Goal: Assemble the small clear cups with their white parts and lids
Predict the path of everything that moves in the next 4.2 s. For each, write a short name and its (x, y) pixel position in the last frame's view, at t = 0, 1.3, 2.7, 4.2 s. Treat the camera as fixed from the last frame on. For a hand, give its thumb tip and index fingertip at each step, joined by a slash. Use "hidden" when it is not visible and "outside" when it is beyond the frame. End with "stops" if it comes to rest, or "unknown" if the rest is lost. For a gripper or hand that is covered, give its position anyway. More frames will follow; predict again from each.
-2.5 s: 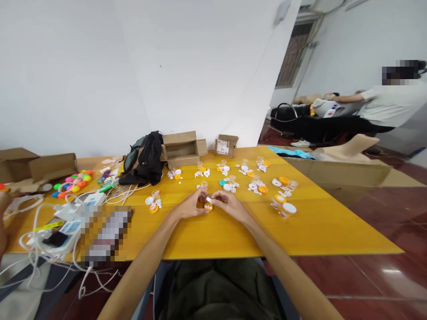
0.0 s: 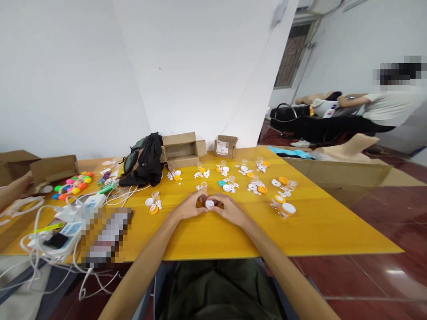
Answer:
orange lid: (209, 207) (209, 198) (210, 198) (211, 201)
left hand: (208, 210)/(209, 202) (212, 201)/(209, 196) (213, 204)/(208, 199) (212, 206)/(211, 198)
right hand: (206, 208)/(204, 205) (210, 201)/(208, 195) (210, 202)/(208, 198) (208, 201)/(211, 204)

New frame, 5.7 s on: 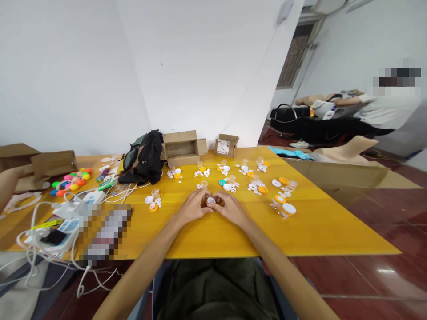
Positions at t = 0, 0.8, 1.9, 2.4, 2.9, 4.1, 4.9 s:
small white plastic figure: hidden (203, 193) (204, 193) (209, 192) stops
small white plastic piece: (198, 187) (198, 187) (200, 188) (203, 191) (200, 191) (208, 190) (209, 191)
left hand: (211, 210)/(212, 199) (192, 191)/(201, 187) (202, 189)/(204, 191) (208, 197)/(209, 190) (201, 194)/(201, 193) (213, 193)/(210, 192) (212, 193)/(210, 193)
right hand: (207, 203)/(210, 205) (208, 200)/(204, 199) (211, 195)/(204, 192) (208, 193)/(210, 192) stops

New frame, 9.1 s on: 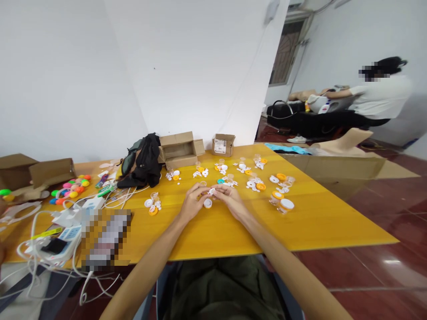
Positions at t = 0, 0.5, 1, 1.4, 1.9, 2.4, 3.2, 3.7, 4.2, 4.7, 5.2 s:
small white plastic figure: (211, 191) (212, 191) (213, 191) (212, 191) (211, 191) (211, 191) (213, 190) (209, 199) stops
left hand: (211, 194)/(214, 190) (212, 194)/(214, 191) (213, 193)/(214, 192) (210, 191)/(213, 191) (210, 192)/(212, 193) (209, 193)/(211, 194) (209, 199)/(210, 192) (209, 207)/(207, 203) stops
right hand: (212, 192)/(210, 189) (211, 192)/(210, 190) (211, 193)/(211, 190) (210, 193)/(209, 189) (210, 193)/(208, 190) (209, 194)/(207, 191) (211, 191)/(210, 190) (208, 198)/(203, 199) stops

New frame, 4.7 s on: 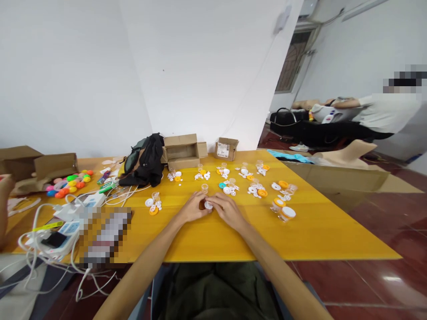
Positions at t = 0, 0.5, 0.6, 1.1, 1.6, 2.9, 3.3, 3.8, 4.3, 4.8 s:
white round disc insert: (208, 205) (208, 205) (208, 205) (208, 205) (207, 199) (209, 195) stops
small white plastic figure: (209, 204) (209, 204) (209, 204) (209, 204) (209, 198) (211, 194) (209, 194) hidden hidden hidden
left hand: (211, 210)/(211, 205) (211, 210)/(210, 206) (211, 210)/(210, 206) (211, 210)/(210, 205) (211, 205)/(210, 199) (213, 201)/(211, 193) (214, 201)/(211, 193) (214, 204)/(212, 193) stops
right hand: (209, 202)/(201, 203) (209, 202)/(202, 204) (208, 202)/(202, 204) (208, 202)/(201, 202) (212, 195)/(208, 198) (213, 197)/(208, 194) (213, 198)/(208, 196) (215, 194)/(208, 202) (216, 193)/(206, 197) (216, 192)/(206, 202)

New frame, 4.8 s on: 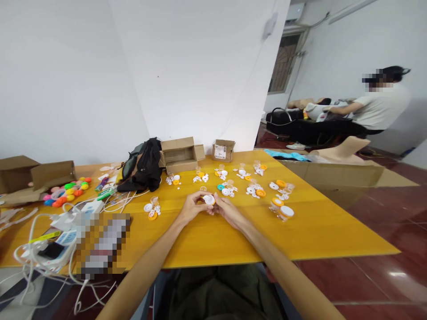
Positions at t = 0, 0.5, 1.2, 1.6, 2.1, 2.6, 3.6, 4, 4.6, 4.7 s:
white round disc insert: (209, 199) (207, 198) (196, 192) (194, 192) (199, 195) (201, 196) (203, 199) stops
small clear cup: (204, 189) (204, 189) (204, 189) (204, 192) (212, 196) (213, 194) (209, 199) stops
left hand: (214, 207)/(212, 197) (213, 205)/(210, 195) (202, 197)/(197, 190) (201, 197)/(194, 192) (205, 202)/(199, 194) (206, 202)/(203, 194) (209, 207)/(207, 197) stops
right hand: (214, 195)/(205, 205) (212, 199)/(205, 200) (212, 194)/(211, 198) (204, 198)/(200, 188) (210, 199)/(207, 194) (211, 198)/(210, 194) (209, 201)/(204, 198) (208, 200)/(205, 201) stops

